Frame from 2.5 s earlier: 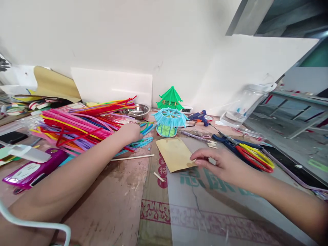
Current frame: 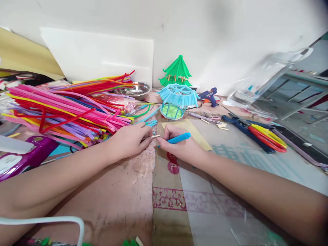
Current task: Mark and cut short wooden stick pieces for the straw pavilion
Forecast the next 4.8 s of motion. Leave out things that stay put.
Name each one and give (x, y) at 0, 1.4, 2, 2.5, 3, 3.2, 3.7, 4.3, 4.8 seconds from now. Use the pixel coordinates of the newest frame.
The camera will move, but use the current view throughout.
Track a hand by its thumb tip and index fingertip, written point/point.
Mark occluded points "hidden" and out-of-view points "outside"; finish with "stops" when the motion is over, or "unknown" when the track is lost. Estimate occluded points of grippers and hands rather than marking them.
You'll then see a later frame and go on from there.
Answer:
blue marker pen: (177, 139) (180, 137) (292, 95) outside (284, 120) (287, 128) (198, 118) (142, 111) (142, 111)
yellow sandpaper sheet: (194, 134) (194, 134) (194, 134) (194, 134) (194, 134) (194, 134) (194, 134) (194, 134) (199, 146)
small clear pen cap: hidden hidden (178, 113) (242, 113) hidden hidden hidden hidden (168, 130)
left hand: (151, 138)/(147, 138) (151, 139)/(147, 139) (175, 118)/(177, 119) (236, 116)/(229, 125) (245, 130)/(230, 137) (244, 134)/(229, 142) unknown

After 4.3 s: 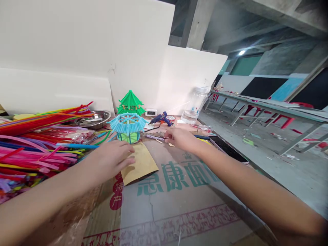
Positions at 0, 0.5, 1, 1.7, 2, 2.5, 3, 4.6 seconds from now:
yellow sandpaper sheet: (140, 164) (146, 168) (141, 172) (138, 170) (138, 167) (140, 166) (140, 169) (142, 170)
short wooden stick piece: hidden hidden (150, 151) (142, 165) (146, 164) (146, 169) (147, 159) hidden
left hand: (134, 159)/(134, 154) (143, 178)/(144, 163) (142, 166)/(144, 152) (143, 170)/(145, 164) (144, 171)/(139, 171) (143, 172)/(140, 171) (145, 170)/(142, 167) (141, 166)/(142, 164)
right hand: (167, 139)/(166, 138) (159, 142)/(159, 143) (150, 147)/(145, 146) (143, 161)/(146, 161) (143, 166)/(142, 165) (142, 172)/(140, 174) (146, 157)/(143, 159) (171, 139)/(169, 142)

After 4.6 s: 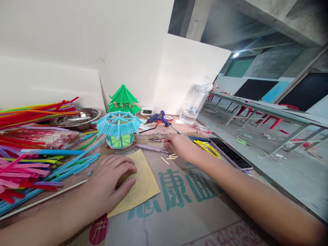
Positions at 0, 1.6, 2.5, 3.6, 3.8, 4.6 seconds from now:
blue marker pen: (54, 152) (54, 152) (116, 160) (115, 179) stops
yellow sandpaper sheet: (134, 183) (130, 180) (131, 181) (116, 175) stops
bunch of short wooden sticks: (170, 158) (170, 158) (170, 158) (165, 161) (163, 160) (161, 159)
left hand: (134, 178)/(135, 174) (108, 162)/(117, 163) (125, 173)/(127, 158) (123, 179)/(119, 175) unknown
right hand: (169, 143)/(167, 146) (163, 150)/(159, 146) (171, 152)/(165, 149) (167, 151)/(165, 135) (164, 160)/(162, 140) (173, 160)/(173, 161)

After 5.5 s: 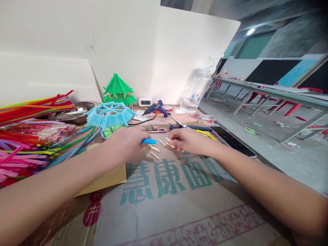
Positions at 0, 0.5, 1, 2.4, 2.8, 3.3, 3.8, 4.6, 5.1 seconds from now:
blue marker pen: (149, 141) (170, 147) (164, 127) (166, 131) (157, 140) (158, 135) (163, 129) (154, 156) (114, 158)
bunch of short wooden sticks: (160, 147) (170, 134) (166, 133) (172, 135) (177, 130) (175, 131) (168, 140) (170, 132) (170, 136)
left hand: (146, 142)/(151, 142) (169, 152)/(163, 148) (164, 127)/(160, 129) (164, 134)/(163, 134) (154, 145)/(149, 145) (156, 141)/(154, 140) (166, 135)/(167, 132) (149, 158)/(146, 157) (115, 159)/(113, 160)
right hand: (169, 144)/(171, 147) (164, 136)/(169, 135) (163, 133)/(162, 131) (170, 125)/(170, 134) (170, 124)/(171, 130) (169, 126)/(168, 131) (163, 132)/(160, 133) (162, 133)/(164, 137) (165, 149)/(165, 159)

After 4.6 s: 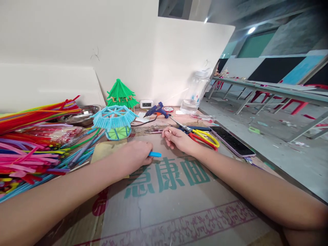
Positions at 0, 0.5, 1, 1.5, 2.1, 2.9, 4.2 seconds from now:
blue marker pen: (154, 154) (118, 157) (119, 155) (119, 157) (133, 149) (145, 137) hidden
yellow sandpaper sheet: (108, 154) (108, 154) (108, 154) (108, 154) (125, 159) (130, 165) hidden
bunch of short wooden sticks: (170, 132) (169, 136) (167, 142) (183, 202) (157, 142) hidden (146, 135)
left hand: (150, 157)/(148, 156) (119, 158)/(117, 159) (120, 159)/(117, 160) (121, 159)/(117, 160) (132, 153)/(129, 155) (142, 142)/(141, 141) unknown
right hand: (162, 133)/(164, 137) (163, 147)/(164, 157) (159, 141)/(163, 152) (172, 167)/(176, 181) (152, 148)/(156, 156) (157, 132)/(154, 135) (159, 137)/(156, 137)

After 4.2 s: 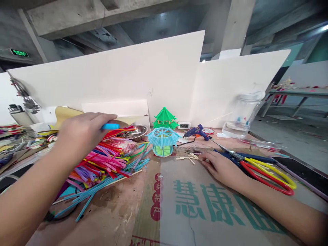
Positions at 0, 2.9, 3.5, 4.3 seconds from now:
blue marker pen: hidden (125, 119) (122, 114) (135, 132)
yellow sandpaper sheet: hidden (128, 111) (126, 106) (139, 128)

